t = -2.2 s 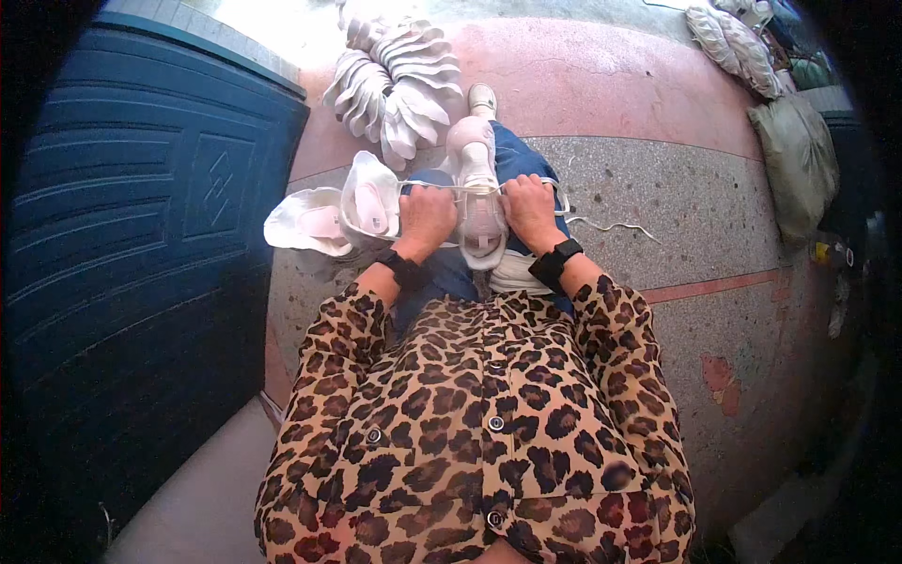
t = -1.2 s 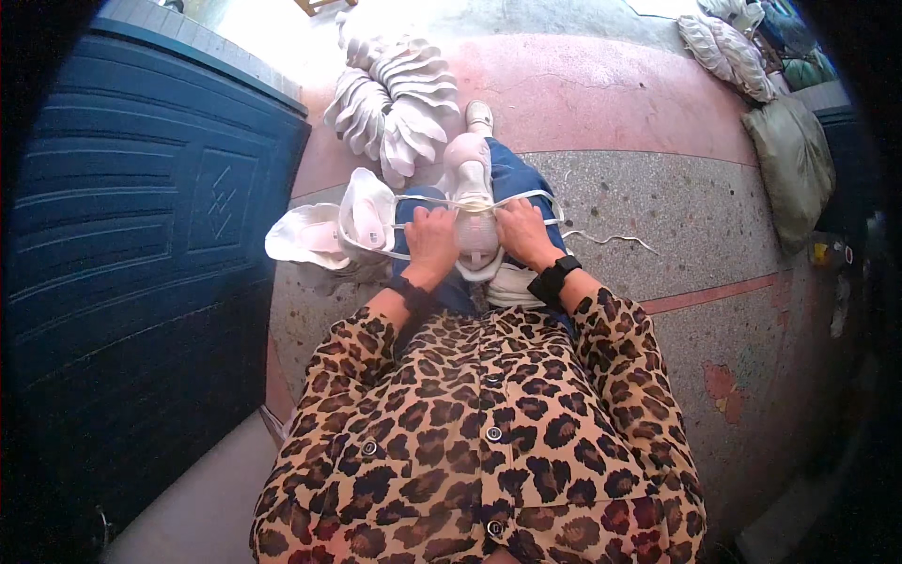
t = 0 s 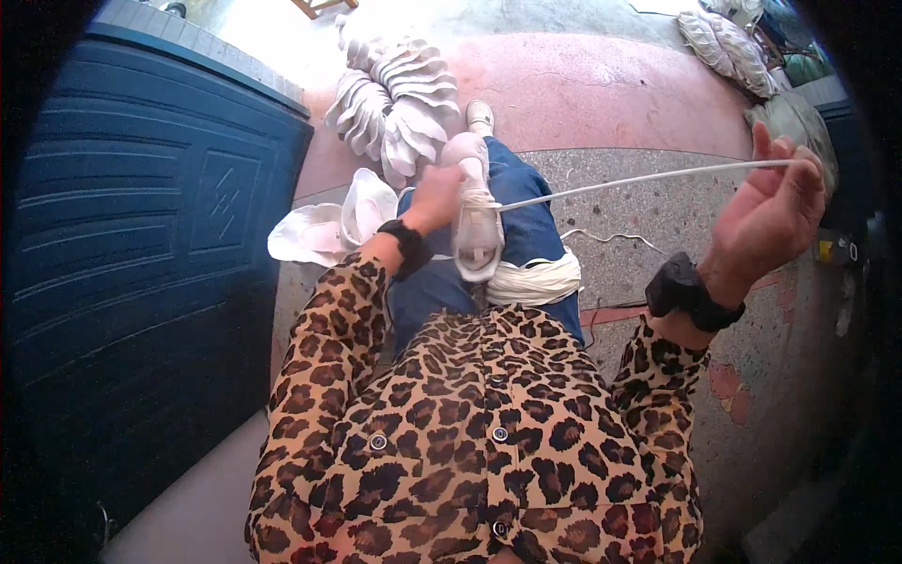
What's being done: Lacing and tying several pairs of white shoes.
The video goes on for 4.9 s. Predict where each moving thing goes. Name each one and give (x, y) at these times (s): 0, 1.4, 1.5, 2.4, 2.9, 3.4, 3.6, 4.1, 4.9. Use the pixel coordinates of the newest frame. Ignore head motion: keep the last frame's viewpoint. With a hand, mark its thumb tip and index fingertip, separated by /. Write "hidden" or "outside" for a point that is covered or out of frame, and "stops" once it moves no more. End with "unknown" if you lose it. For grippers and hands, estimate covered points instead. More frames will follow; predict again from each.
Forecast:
white shoelace: (578, 192) (544, 182) (545, 184) (432, 208) (481, 218) (482, 217) (485, 215) stops
left hand: (462, 188)/(465, 184) (451, 199)/(458, 189) (450, 198)/(456, 189) (260, 117)/(266, 125) (461, 219)/(462, 215) (448, 233)/(450, 229) (457, 230)/(455, 227) (465, 225)/(468, 213) (475, 227)/(474, 225)
right hand: (803, 160)/(795, 150) (768, 154)/(769, 185) (784, 165)/(785, 195) (523, 210)/(524, 222) (483, 247)/(486, 240) (490, 242)/(494, 242) (489, 240)/(492, 238) (487, 238)/(488, 231) (505, 198)/(508, 211)

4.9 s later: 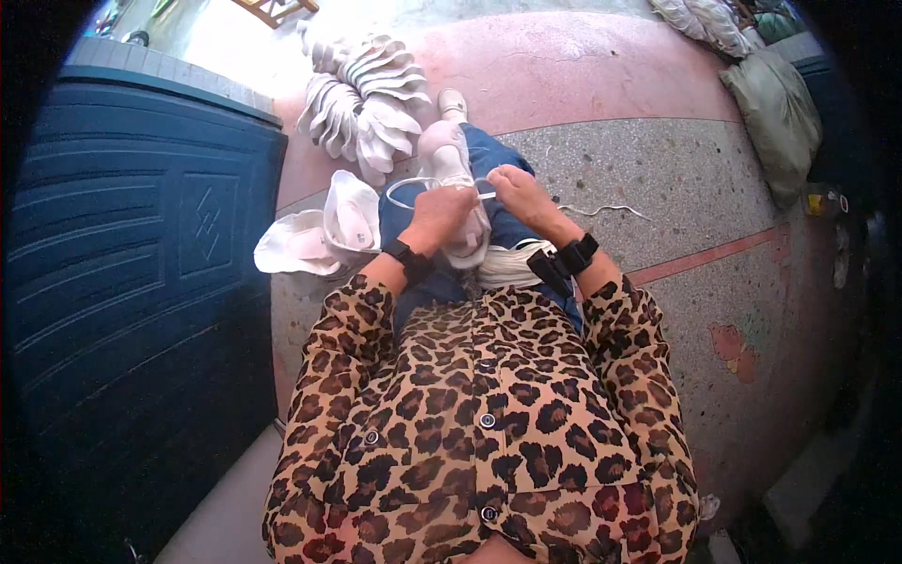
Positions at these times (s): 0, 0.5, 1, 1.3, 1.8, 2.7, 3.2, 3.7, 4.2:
white shoelace: (481, 193) (461, 199) (455, 191) (448, 190) (452, 189) (454, 201) stops
left hand: (465, 207)/(464, 204) (455, 230)/(455, 225) (451, 226)/(456, 211) (439, 202)/(434, 179) (444, 199)/(435, 177) (272, 231)/(274, 226) (421, 213)/(421, 210) (391, 196)/(385, 201) (363, 199)/(368, 196)
right hand: (492, 174)/(497, 187) (473, 209)/(474, 205) (466, 203)/(464, 200) (464, 205)/(454, 193) (462, 201)/(466, 200) (621, 189)/(623, 195) (491, 198)/(487, 190) (516, 153)/(509, 145) (497, 207)/(496, 206)

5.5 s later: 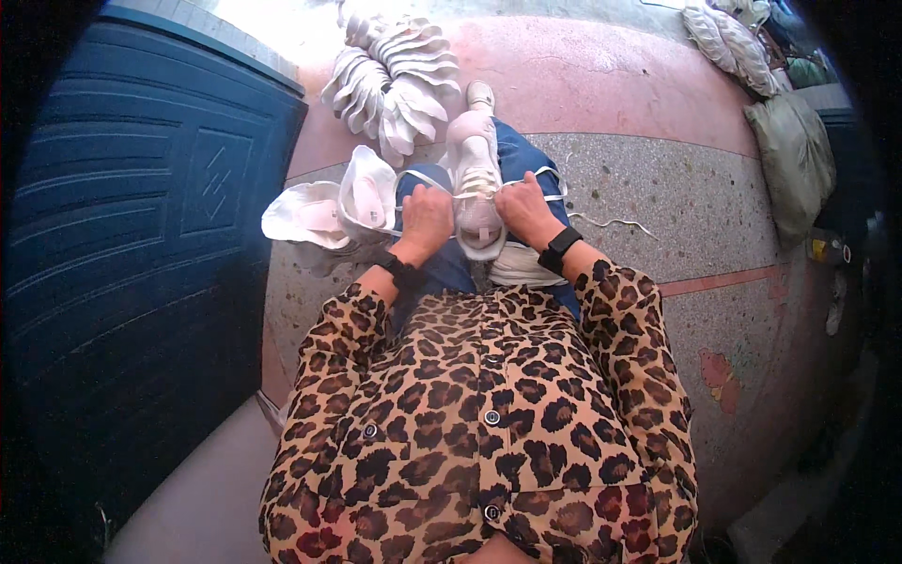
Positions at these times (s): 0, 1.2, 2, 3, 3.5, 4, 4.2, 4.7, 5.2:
white shoelace: (478, 190) (480, 183) (500, 189) (499, 181) (506, 162) (481, 194) stops
left hand: (447, 209)/(445, 210) (450, 191)/(453, 190) (459, 196)/(449, 201) (457, 186)/(459, 181) (480, 152)/(487, 155) (436, 185)/(435, 195) (460, 205)/(456, 206) (446, 213)/(441, 217) (456, 208)/(455, 209)
right hand: (505, 205)/(506, 208) (502, 203)/(503, 201) (569, 150)/(562, 151) (637, 160)/(612, 158) (616, 99)/(598, 102) (519, 213)/(521, 215) (516, 206)/(521, 210) (509, 207)/(513, 206) (506, 211)/(515, 211)

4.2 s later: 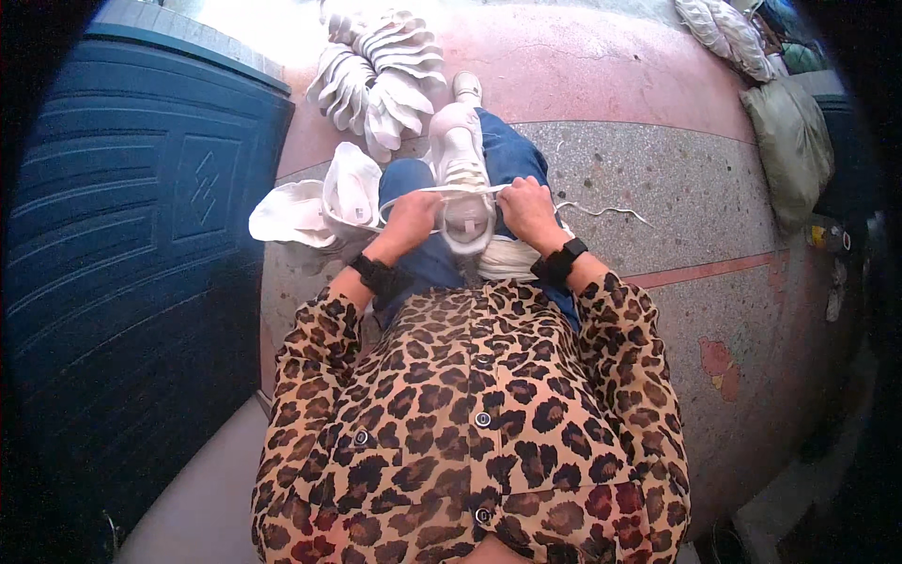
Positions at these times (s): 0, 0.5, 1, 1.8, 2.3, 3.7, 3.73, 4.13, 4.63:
white and pink shoe upper: (351, 185) (351, 185) (351, 185) (351, 185) (355, 193) (443, 197) (447, 195) (444, 193) (457, 192)
left hand: (443, 203)/(440, 204) (430, 212)/(426, 215) (440, 206)/(439, 207) (452, 206)/(454, 203) (368, 155)/(359, 144) (374, 205)/(369, 193) (372, 203)/(367, 189) (455, 250)/(455, 215) (467, 245)/(472, 228)
right hand: (502, 202)/(507, 205) (494, 203)/(499, 202) (492, 207)/(501, 207) (484, 203)/(486, 203) (515, 213)/(514, 210) (480, 180)/(471, 178) (485, 178)/(476, 176) (589, 111)/(579, 111) (592, 99)/(574, 102)

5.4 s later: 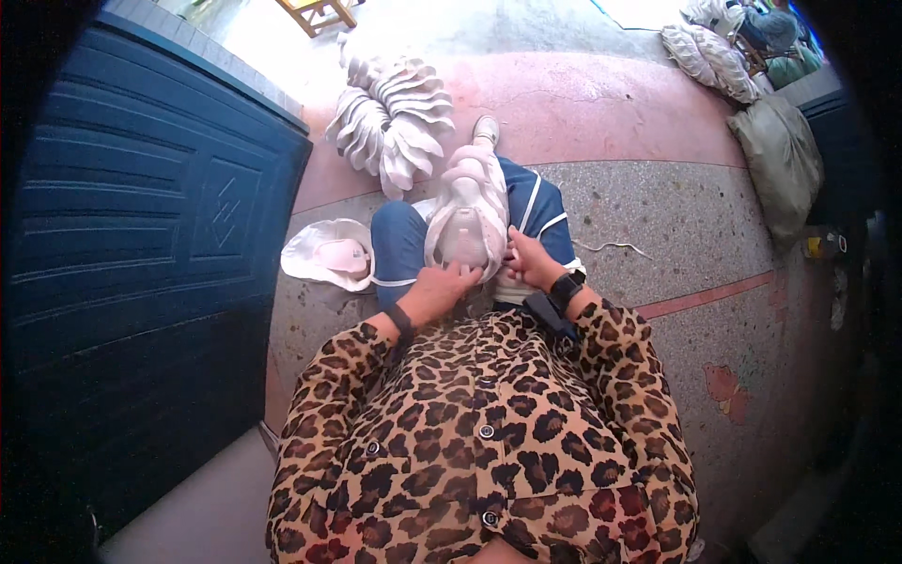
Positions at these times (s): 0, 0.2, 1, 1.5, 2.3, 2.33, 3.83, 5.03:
white shoelace: (530, 204) (528, 184) (521, 266) (494, 289) (525, 246) (523, 243) (545, 224) (536, 211)
left hand: (461, 286)/(478, 271) (475, 274)/(490, 262) (474, 269)/(476, 255) (498, 271)/(500, 273) (491, 240)/(488, 231) (485, 232)/(482, 222) (480, 218)/(467, 215) (475, 214)/(489, 187)
right hand: (510, 227)/(496, 245) (526, 193)/(519, 196) (553, 334)/(556, 336) (498, 318)/(492, 327) (600, 122)/(586, 115) (586, 136)/(576, 134) (491, 219)/(494, 219) (488, 210)/(488, 201)

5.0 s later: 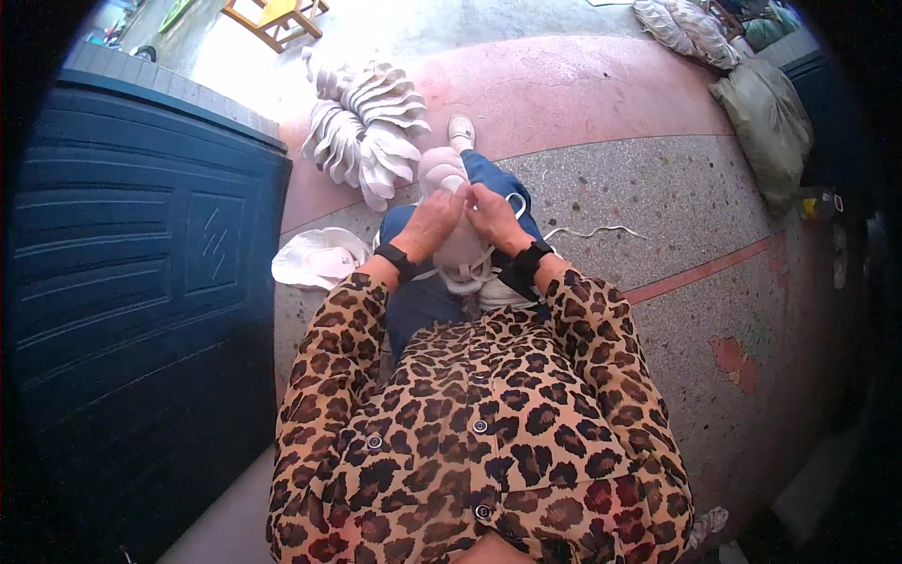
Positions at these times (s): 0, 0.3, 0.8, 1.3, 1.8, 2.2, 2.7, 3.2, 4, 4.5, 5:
white shoelace: (516, 202) (518, 202) (513, 203) (566, 194) (468, 211) (453, 209) (479, 207) (468, 208) (464, 209) (402, 223) (471, 201)
left hand: (456, 211)/(466, 183) (455, 212)/(465, 188) (209, 266)/(212, 262) (453, 210)/(452, 201) (194, 218)/(197, 220) (186, 238)/(189, 237) (462, 211)/(466, 217) (456, 211)/(464, 214) (459, 212)/(462, 214) (457, 210)/(461, 214) (459, 219)/(459, 219)
right hand: (468, 206)/(468, 197) (468, 207)/(470, 195) (632, 192)/(621, 188) (715, 189)/(702, 177) (785, 239)/(787, 225) (637, 185)/(631, 178) (485, 217)/(484, 219) (480, 209)/(484, 213) (480, 213)/(480, 212) (475, 214)/(477, 213) (470, 225)/(479, 218)

